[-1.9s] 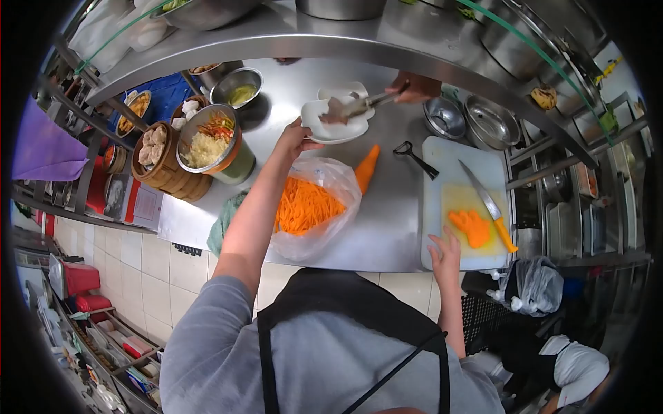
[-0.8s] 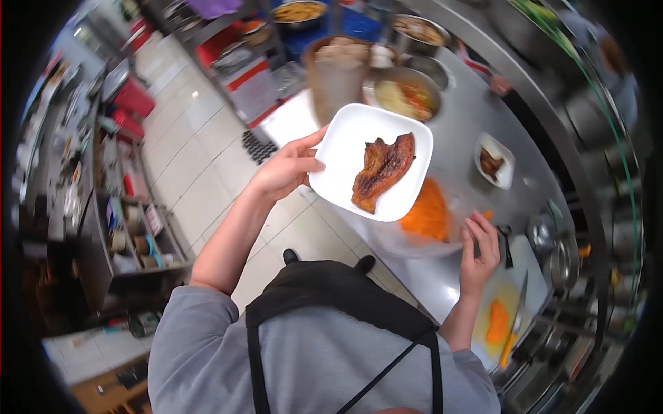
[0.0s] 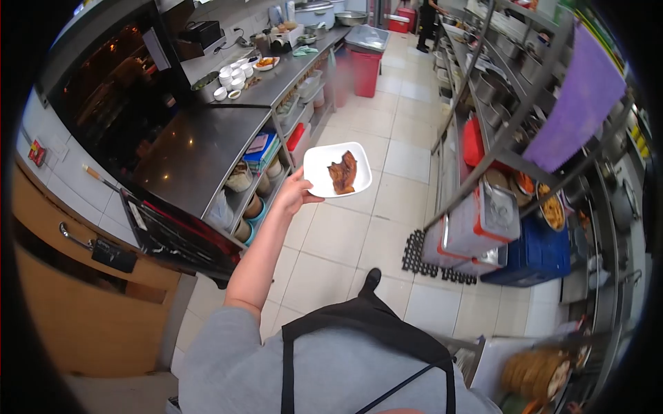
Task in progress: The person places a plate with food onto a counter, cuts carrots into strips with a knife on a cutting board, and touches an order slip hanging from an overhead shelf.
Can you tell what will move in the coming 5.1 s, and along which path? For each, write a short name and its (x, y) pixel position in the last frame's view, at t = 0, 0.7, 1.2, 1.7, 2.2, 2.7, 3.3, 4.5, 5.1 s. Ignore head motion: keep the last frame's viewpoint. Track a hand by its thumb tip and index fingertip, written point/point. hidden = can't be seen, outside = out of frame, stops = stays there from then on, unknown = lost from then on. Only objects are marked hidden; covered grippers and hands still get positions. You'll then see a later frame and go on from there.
white square plate: (337, 170) (308, 69) (294, 47) (277, 52) stops
left hand: (312, 186)/(312, 162) (300, 77)/(301, 77) (296, 51)/(294, 52) (283, 52)/(277, 57) (301, 47)/(302, 49) (314, 110)/(312, 114) (262, 177)/(249, 181) (283, 70)/(286, 69) (325, 32)/(329, 33)
right hand: (431, 365)/(433, 367) (400, 136)/(402, 136) (415, 159)/(418, 162) (378, 61)/(377, 61) (341, 65)/(339, 66) (297, 106)/(291, 110) (280, 145)/(271, 156) (294, 75)/(290, 77) (351, 35)/(351, 36)

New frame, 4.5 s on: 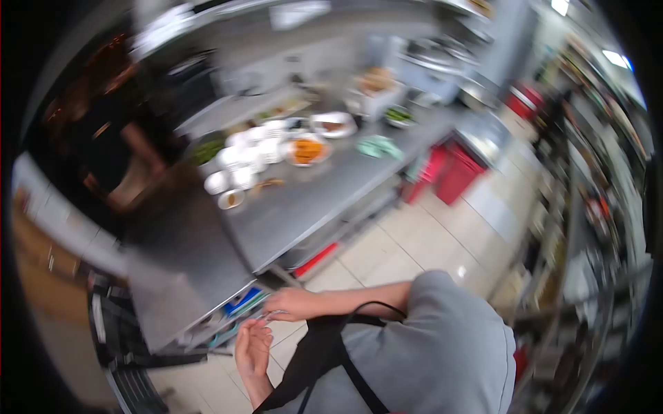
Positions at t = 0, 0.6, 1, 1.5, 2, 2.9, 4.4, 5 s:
left hand: (241, 329)/(250, 321) (413, 176)/(420, 178) (455, 155)/(459, 160) (524, 148)/(525, 153) (531, 144)/(532, 148) (514, 134)/(513, 136) (531, 140)/(530, 141) (532, 143)/(531, 144)
right hand: (272, 319)/(268, 312) (457, 207)/(456, 204) (484, 199)/(484, 199) (480, 326)/(479, 330) (539, 192)/(539, 195) (549, 156)/(549, 158) (540, 157)/(541, 160) (542, 163)/(541, 165)

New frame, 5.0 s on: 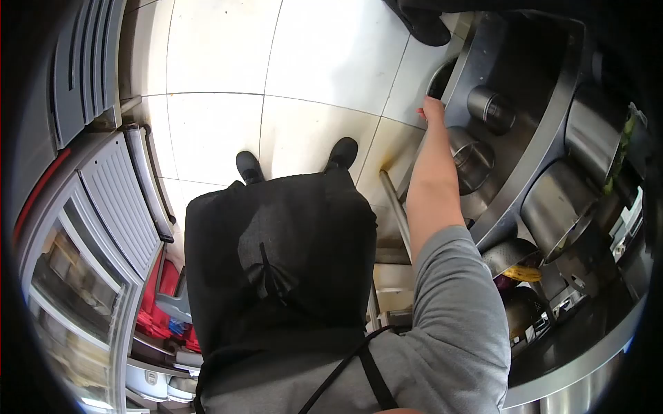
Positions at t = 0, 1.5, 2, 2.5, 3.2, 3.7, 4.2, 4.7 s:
left hand: (259, 284)/(258, 283) (260, 294)/(258, 292) (229, 360)/(229, 353) (307, 354)/(315, 345) (277, 386)/(281, 382) (308, 370)/(310, 369) (303, 383)/(303, 382) (300, 371)/(301, 368)
right hand: (425, 94)/(421, 99) (403, 130)/(404, 131) (264, 211)/(277, 202) (76, 220)/(75, 200) (188, 327)/(184, 321) (246, 371)/(244, 368) (245, 377)/(244, 374) (259, 380)/(259, 378)

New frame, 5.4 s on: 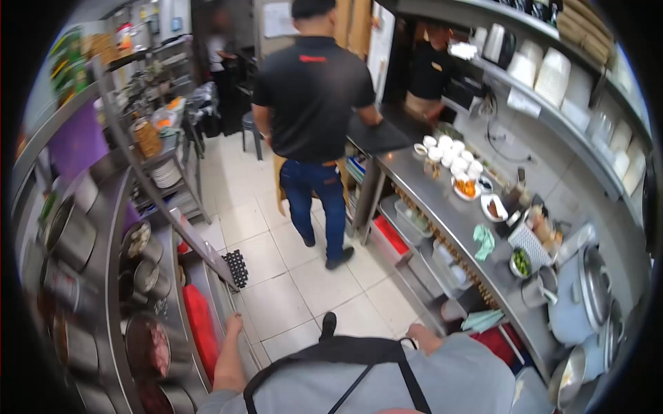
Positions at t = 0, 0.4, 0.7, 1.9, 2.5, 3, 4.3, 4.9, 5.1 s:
left hand: (239, 319)/(240, 317) (254, 305)/(253, 307) (253, 258)/(254, 259) (256, 178)/(257, 179) (259, 170)/(259, 173) (245, 172)/(244, 175) (205, 111)/(205, 113) (174, 102)/(174, 103) (172, 102)/(171, 102)
right hand: (402, 335)/(404, 332) (374, 273)/(376, 273) (334, 222)/(336, 224) (307, 175)/(308, 178) (275, 155)/(274, 156) (276, 136)/(278, 138) (211, 95)/(211, 96) (183, 95)/(180, 94) (177, 100)/(172, 100)

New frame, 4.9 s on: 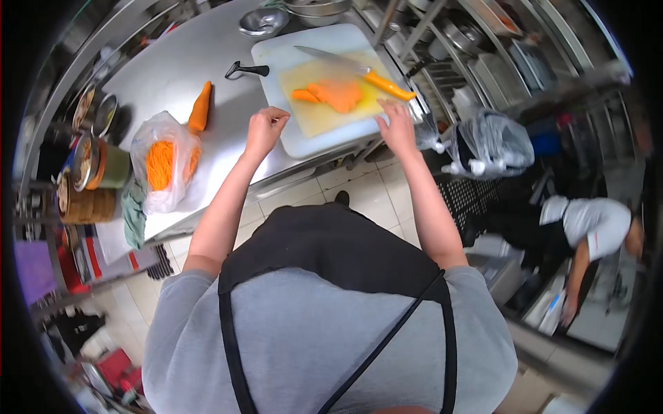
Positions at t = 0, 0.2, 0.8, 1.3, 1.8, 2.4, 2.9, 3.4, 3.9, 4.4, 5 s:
yellow-handled knife: (356, 70) (348, 63) (337, 92) (333, 106) (341, 105) (342, 109) (340, 111) (329, 107) (340, 107) (336, 109) (329, 107)
left hand: (286, 117)/(286, 115) (301, 96)/(301, 91) stops
right hand: (380, 119)/(381, 100) (381, 88)/(373, 70) (363, 126)/(366, 121) (363, 136)/(363, 127) (370, 138)/(370, 126) (373, 145)/(374, 133) (374, 148)/(377, 138) (359, 138)/(364, 129) (365, 138)/(371, 132) (369, 143)/(373, 135) (359, 138)/(363, 132)

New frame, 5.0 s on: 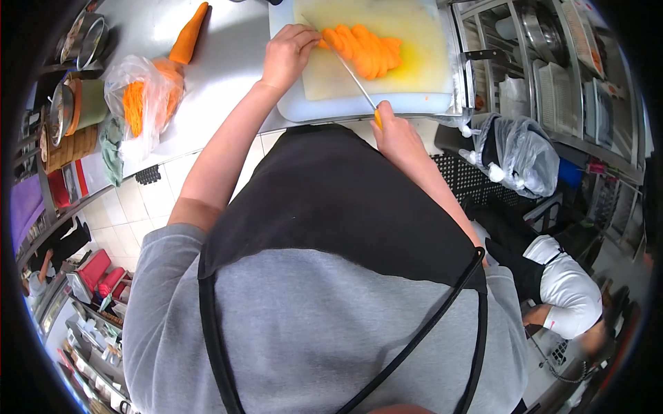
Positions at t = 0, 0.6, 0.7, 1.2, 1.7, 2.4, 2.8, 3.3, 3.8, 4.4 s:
yellow-handled knife: (349, 70) (359, 82) (359, 83) (346, 67) (357, 76) (343, 68) (348, 73) (354, 79) (345, 72) (355, 78)
right hand: (376, 123)/(384, 115) (388, 142)/(400, 135) (389, 144)/(402, 138) (372, 120)/(384, 112) (384, 133)/(395, 122) (370, 122)/(382, 114) (375, 124)/(386, 117) (384, 139)/(396, 131) (377, 125)/(384, 120) (380, 135)/(392, 126)

